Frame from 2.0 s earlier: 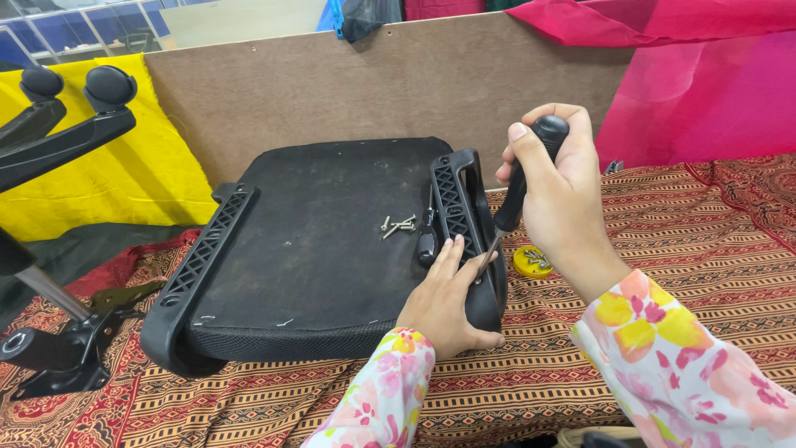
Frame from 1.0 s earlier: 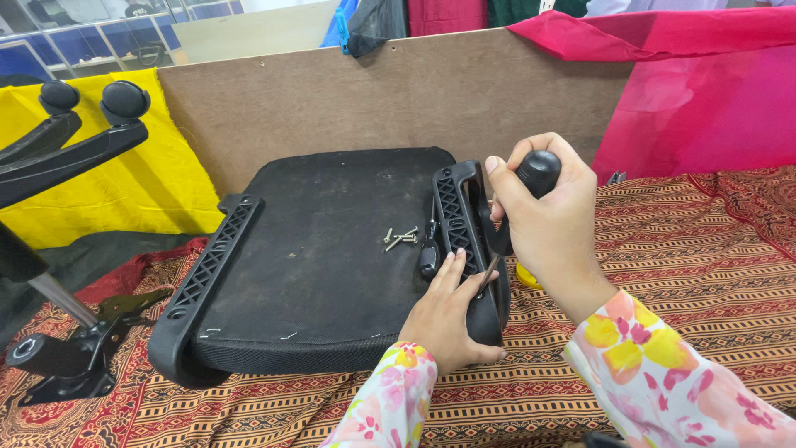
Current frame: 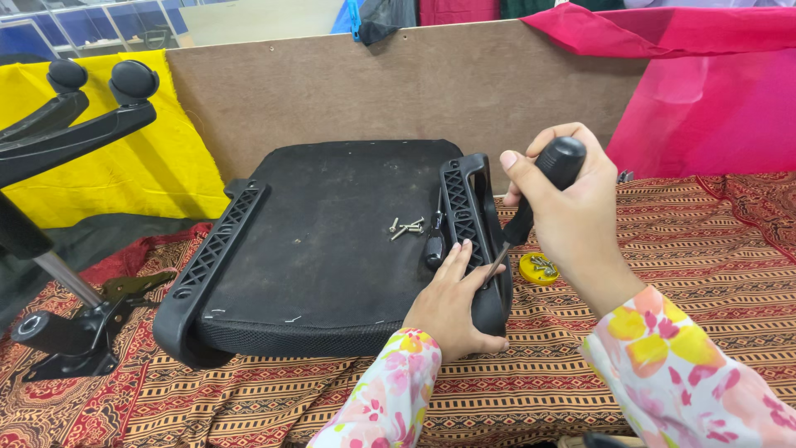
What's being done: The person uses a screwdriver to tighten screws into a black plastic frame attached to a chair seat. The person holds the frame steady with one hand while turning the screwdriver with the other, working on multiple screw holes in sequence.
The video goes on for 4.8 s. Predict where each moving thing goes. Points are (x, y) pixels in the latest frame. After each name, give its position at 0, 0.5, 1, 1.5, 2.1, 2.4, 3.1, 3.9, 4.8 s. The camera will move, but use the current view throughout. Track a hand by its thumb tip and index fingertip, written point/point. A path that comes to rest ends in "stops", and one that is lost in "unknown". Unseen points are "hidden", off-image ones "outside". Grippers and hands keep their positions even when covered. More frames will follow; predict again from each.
large black-handled screwdriver: (526, 214) (522, 206) (519, 209) (517, 203) (514, 202) (511, 203) (491, 207) (515, 203) (519, 203)
left hand: (504, 349)/(499, 264) (515, 334)/(473, 247) (511, 326)/(478, 271) (510, 325)/(482, 274) (510, 324)/(481, 275) (499, 291)/(485, 275) (488, 286)/(483, 279) (485, 272)/(486, 265) (487, 265)/(492, 264)
right hand: (509, 155)/(534, 155) (503, 157)/(517, 168) (498, 161)/(516, 172) (495, 180)/(524, 154) (493, 179)/(532, 159) (490, 183)/(531, 160) (470, 201)/(477, 175) (499, 178)/(525, 167) (498, 183)/(530, 172)

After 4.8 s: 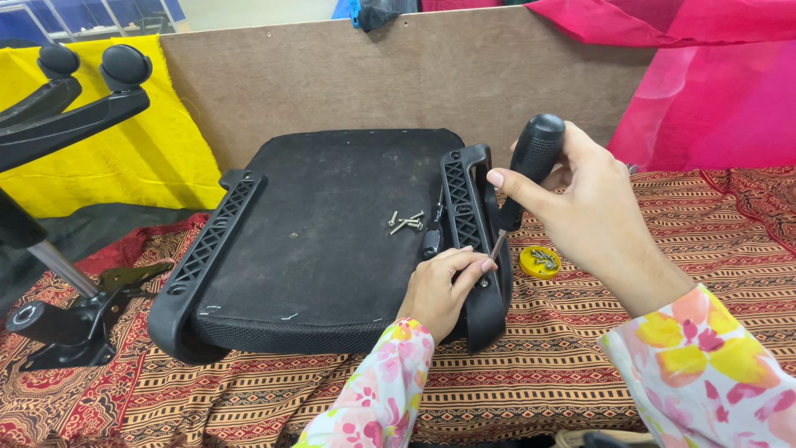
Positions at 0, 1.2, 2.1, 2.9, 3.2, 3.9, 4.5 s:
large black-handled screwdriver: (517, 199) (506, 203) (574, 311) (549, 363) (554, 371) (530, 317) (522, 304)
black plastic lattice armrest frame: (466, 224) (464, 222) (472, 231) (489, 241) (494, 240) (494, 231) (491, 232)
left hand: (484, 262)/(489, 261) (496, 277)/(479, 275) (512, 363)/(453, 270) (489, 339)/(461, 270) (496, 346)/(461, 268) (492, 351)/(463, 271) (459, 366)/(463, 265)
right hand: (496, 178)/(529, 166) (490, 199)/(491, 181) (511, 285)/(519, 277) (482, 337)/(505, 294) (488, 328)/(502, 302) (492, 255)/(501, 263) (496, 261)/(508, 260)

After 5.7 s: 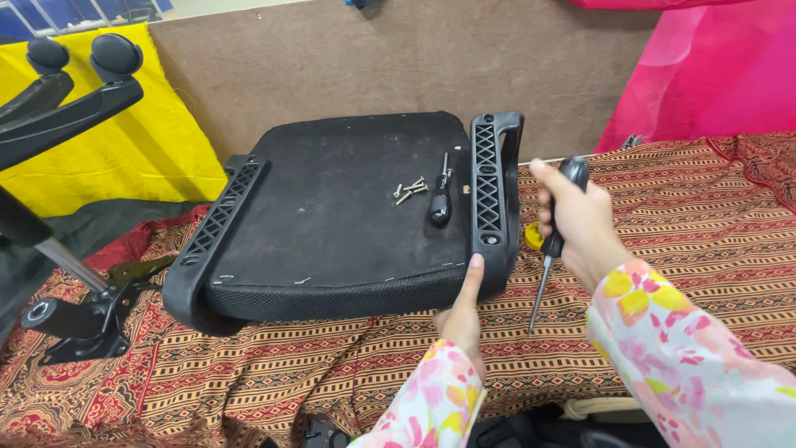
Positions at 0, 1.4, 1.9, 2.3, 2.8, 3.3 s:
large black-handled screwdriver: (556, 236) (533, 168) (525, 155) (525, 155) (516, 153) (503, 151)
left hand: (472, 260)/(451, 277) (473, 262)/(459, 264) (477, 254)/(472, 270) (480, 256)/(470, 276) (478, 257)/(457, 296) (476, 256)/(473, 276)
right hand: (533, 167)/(547, 187) (562, 64)/(545, 116) (525, 51)/(520, 104) (528, 52)/(522, 105) (527, 47)/(512, 107) (512, 49)/(499, 113)

